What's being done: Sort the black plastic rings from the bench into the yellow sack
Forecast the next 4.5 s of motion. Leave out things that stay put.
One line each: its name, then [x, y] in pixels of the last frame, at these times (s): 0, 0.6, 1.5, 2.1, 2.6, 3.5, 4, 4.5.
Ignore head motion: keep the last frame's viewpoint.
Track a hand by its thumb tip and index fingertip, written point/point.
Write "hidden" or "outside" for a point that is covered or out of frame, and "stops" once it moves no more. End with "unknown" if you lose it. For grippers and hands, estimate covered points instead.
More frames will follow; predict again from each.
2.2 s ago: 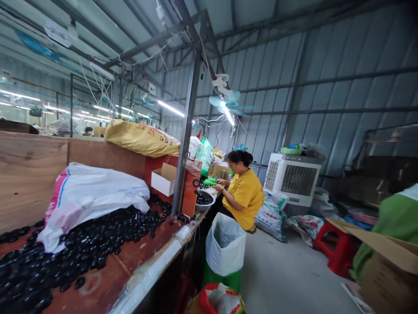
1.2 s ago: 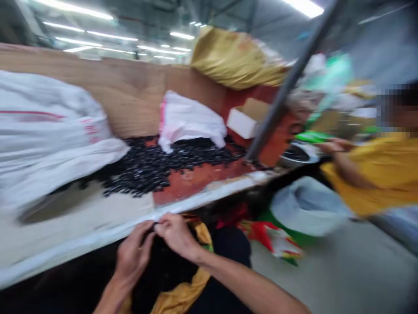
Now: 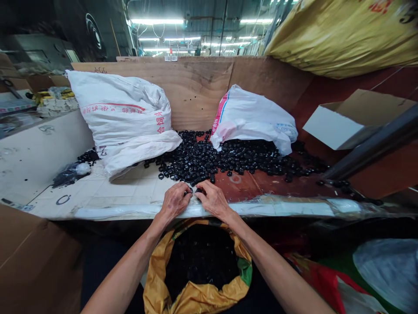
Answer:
black plastic ring: [189, 191] [192, 191] [193, 191] [193, 191] [194, 193] [194, 204] hidden hidden
black plastic ring: [198, 190] [197, 187] [196, 190] [197, 190] [196, 192] [197, 203] hidden hidden
left hand: [189, 194]/[190, 193] [191, 197]/[191, 188] [193, 196]/[193, 190] [192, 196]/[193, 191] [192, 197]/[194, 192] [194, 209]/[194, 204] [192, 228]/[202, 222] [182, 185]/[184, 182]
right hand: [198, 192]/[195, 190] [198, 191]/[196, 188] [198, 193]/[195, 190] [198, 193]/[195, 188] [198, 193]/[196, 196] [200, 207]/[197, 203] [198, 213]/[201, 222] [208, 189]/[202, 186]

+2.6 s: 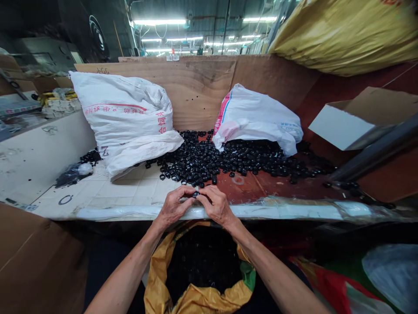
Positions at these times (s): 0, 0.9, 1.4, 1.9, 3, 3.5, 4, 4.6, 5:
black plastic ring: [195, 194] [195, 206] hidden hidden hidden hidden hidden hidden hidden
black plastic ring: [197, 194] [198, 205] hidden hidden hidden hidden hidden hidden hidden
black plastic ring: hidden hidden hidden [207, 188] [196, 192] [197, 192] [195, 192] [196, 196] [196, 213]
left hand: [193, 198]/[196, 194] [195, 211]/[196, 206] [193, 230]/[204, 224] [183, 186]/[185, 183] [194, 198]/[195, 194] [194, 198]/[197, 194] [193, 198]/[195, 194] [195, 201]/[196, 199] [192, 220]/[195, 214]
right hand: [200, 195]/[198, 198] [201, 209]/[198, 204] [200, 215]/[202, 224] [209, 190]/[204, 187] [199, 195]/[197, 193] [199, 195]/[197, 193] [199, 194]/[201, 202] [199, 198]/[200, 201] [198, 216]/[197, 215]

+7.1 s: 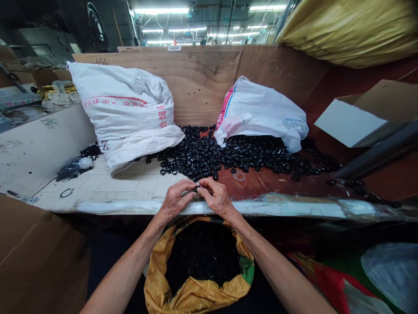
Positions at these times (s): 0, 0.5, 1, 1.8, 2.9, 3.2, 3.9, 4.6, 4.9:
black plastic ring: [196, 188] [196, 187] [196, 187] [193, 208] [200, 220] [201, 232] hidden hidden hidden
black plastic ring: hidden hidden hidden hidden hidden hidden [210, 186] [203, 184] [201, 185]
left hand: [196, 193]/[198, 189] [195, 193]/[197, 189] [195, 193]/[196, 188] [191, 216]/[193, 211] [197, 226]/[199, 220] [198, 239]/[204, 236] [193, 186]/[197, 186] [197, 189]/[196, 184] [195, 189]/[197, 184]
right hand: [200, 188]/[198, 187] [199, 189]/[200, 192] [199, 189]/[200, 194] [196, 208]/[197, 217] [203, 221]/[203, 221] [204, 229]/[205, 232] [210, 187]/[209, 186] [205, 188]/[204, 182] [204, 189]/[203, 184]

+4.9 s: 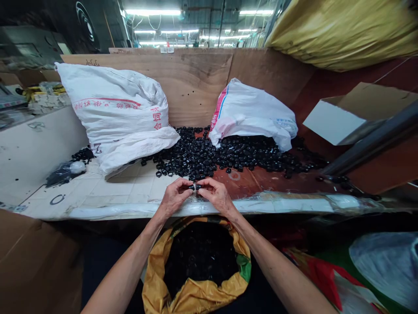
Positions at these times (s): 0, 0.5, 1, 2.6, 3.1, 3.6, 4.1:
black plastic ring: [197, 187] [197, 190] [202, 184] hidden hidden [193, 194] [196, 213]
left hand: [192, 191]/[193, 185] [189, 184]/[189, 175] [190, 186]/[191, 179] unknown

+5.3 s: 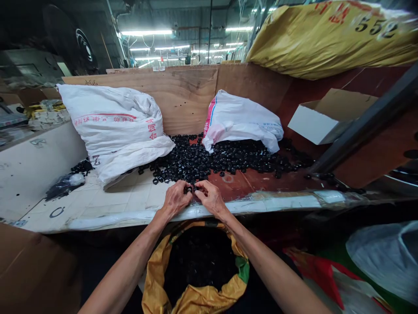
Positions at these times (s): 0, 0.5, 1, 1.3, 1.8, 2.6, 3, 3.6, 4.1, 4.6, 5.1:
black plastic ring: [193, 189] [193, 192] [191, 193] [192, 194] [193, 196] [192, 195] [191, 195] [191, 194] [189, 213] [190, 224] hidden
left hand: [187, 192]/[190, 188] [191, 197]/[189, 191] [192, 197]/[192, 193] [192, 198]/[192, 194] [192, 200]/[193, 195] [192, 199]/[192, 194] [191, 198]/[192, 194] [191, 198]/[192, 194] [190, 219]/[190, 213] [186, 231]/[192, 221] [166, 188]/[155, 174]
right hand: [198, 192]/[195, 189] [196, 194]/[194, 191] [194, 193]/[197, 201] [194, 195]/[195, 194] [196, 192]/[198, 200] [196, 195]/[194, 199] [196, 195]/[194, 198] [196, 196]/[194, 196] [194, 213]/[192, 217] [192, 221]/[194, 227] [201, 195]/[202, 190]

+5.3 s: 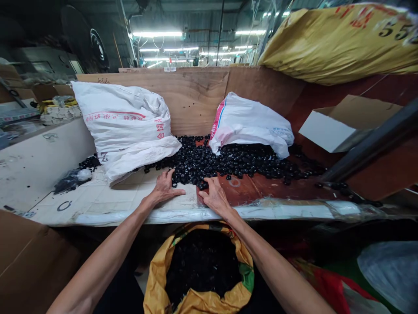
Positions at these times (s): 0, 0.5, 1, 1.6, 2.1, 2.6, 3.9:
left hand: [184, 191]/[175, 170] [186, 201]/[180, 188] [180, 196]/[183, 191] [188, 202]/[190, 202] [191, 204]/[191, 197] [192, 205]/[192, 198] [193, 205]/[191, 200]
right hand: [203, 191]/[203, 180] [202, 193]/[202, 192] [197, 199]/[194, 198] stops

